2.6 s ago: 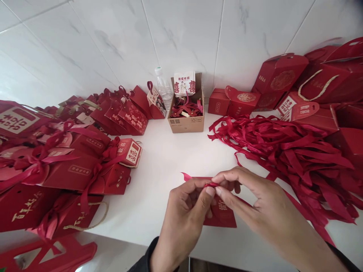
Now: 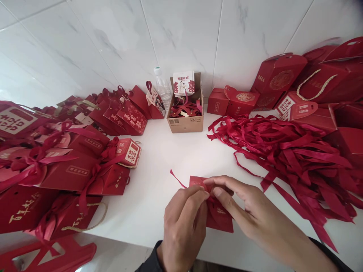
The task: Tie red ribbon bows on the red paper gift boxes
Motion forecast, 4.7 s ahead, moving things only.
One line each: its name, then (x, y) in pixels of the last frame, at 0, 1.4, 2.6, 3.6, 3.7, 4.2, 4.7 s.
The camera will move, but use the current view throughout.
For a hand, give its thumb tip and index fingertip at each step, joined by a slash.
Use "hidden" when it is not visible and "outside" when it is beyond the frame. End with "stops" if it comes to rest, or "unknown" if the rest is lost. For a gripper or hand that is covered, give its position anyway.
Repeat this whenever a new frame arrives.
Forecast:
left hand: (199, 197)/(212, 197) (198, 197)/(205, 198) (194, 202)/(198, 209) (184, 212)/(186, 220) (183, 211)/(185, 220) (189, 207)/(190, 215) (190, 207)/(196, 205)
right hand: (212, 188)/(202, 186) (216, 187)/(212, 193) (215, 185)/(209, 186) (226, 181)/(227, 189) (227, 181)/(228, 190) (223, 181)/(224, 187) (219, 184)/(224, 193)

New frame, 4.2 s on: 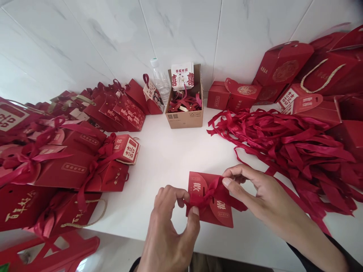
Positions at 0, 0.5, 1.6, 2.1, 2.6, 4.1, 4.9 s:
left hand: (188, 204)/(190, 211) (190, 203)/(196, 201) (198, 195)/(209, 180) (197, 212)/(210, 181) (202, 217)/(203, 209) (200, 195)/(207, 188) (196, 197)/(207, 187)
right hand: (223, 177)/(224, 183) (220, 180)/(224, 189) (233, 190)/(230, 176) (233, 187)/(229, 184) (240, 194)/(242, 193) (229, 217)/(226, 211) (236, 217)/(231, 200)

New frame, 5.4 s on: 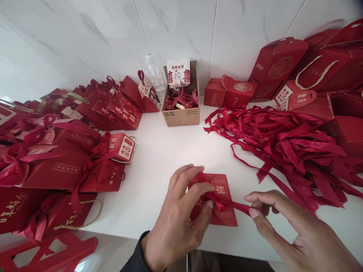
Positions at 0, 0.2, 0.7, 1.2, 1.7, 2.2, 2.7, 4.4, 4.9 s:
red paper gift box with gold lettering: (213, 199) (211, 199) (208, 200) (206, 199) (209, 200) (208, 205) (206, 202) (200, 206) (201, 204)
red satin ribbon: (216, 199) (209, 196) (208, 198) (206, 199) (212, 201) (208, 203) (212, 204) (199, 202) (200, 201)
left hand: (202, 200)/(213, 192) (193, 198)/(200, 187) (188, 193)/(193, 195) (183, 188)/(187, 192) (197, 204)/(211, 193) (190, 189)/(195, 185) (200, 200)/(207, 200) (178, 198)/(178, 194) (171, 188)/(176, 192)
right hand: (249, 212)/(248, 201) (232, 213)/(231, 200) (228, 210)/(224, 209) (233, 215)/(233, 219) (237, 212)/(232, 198) (235, 208)/(229, 197) (228, 216)/(227, 215) unknown

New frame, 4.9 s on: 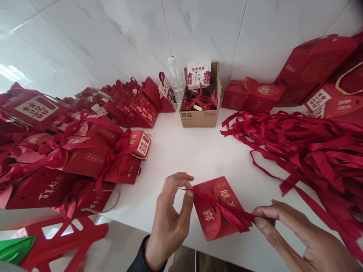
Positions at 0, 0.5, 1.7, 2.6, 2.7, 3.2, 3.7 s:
red paper gift box with gold lettering: (218, 208) (219, 208) (217, 206) (212, 205) stops
red satin ribbon: (218, 205) hidden (217, 203) (210, 199) stops
left hand: (188, 187)/(192, 192) (194, 206)/(199, 203) (192, 196)/(197, 201) (180, 171)/(180, 178) (179, 171)/(178, 177) (181, 196)/(184, 196) (193, 207)/(194, 206)

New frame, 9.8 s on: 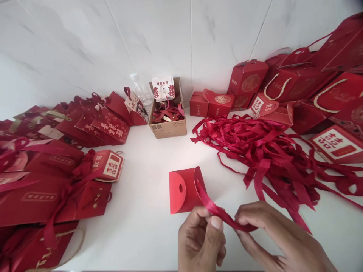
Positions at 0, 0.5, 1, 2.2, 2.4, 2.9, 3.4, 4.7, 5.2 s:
red paper gift box with rounded flaps: (187, 190) (187, 190) (190, 190) (184, 194) (186, 196) (197, 192) (205, 192) (208, 229) (210, 233)
red satin ribbon: (222, 215) (227, 215) (220, 184) (182, 187) (175, 191) (167, 194) (184, 194) (184, 206) (186, 201)
left hand: (218, 214)/(222, 218) (186, 211)/(198, 203) (189, 189)/(196, 182) (167, 194)/(167, 184) (167, 195)/(170, 187) (136, 188)/(138, 194) (162, 213)/(172, 220) (183, 206)/(190, 215) (209, 209)/(215, 232)
right hand: (238, 227)/(236, 227) (218, 200)/(221, 213) (207, 179)/(217, 193) (182, 184)/(184, 194) (179, 185)/(180, 195) (202, 189)/(192, 171) (229, 188)/(227, 190) (227, 205)/(228, 195) (204, 214)/(187, 185)

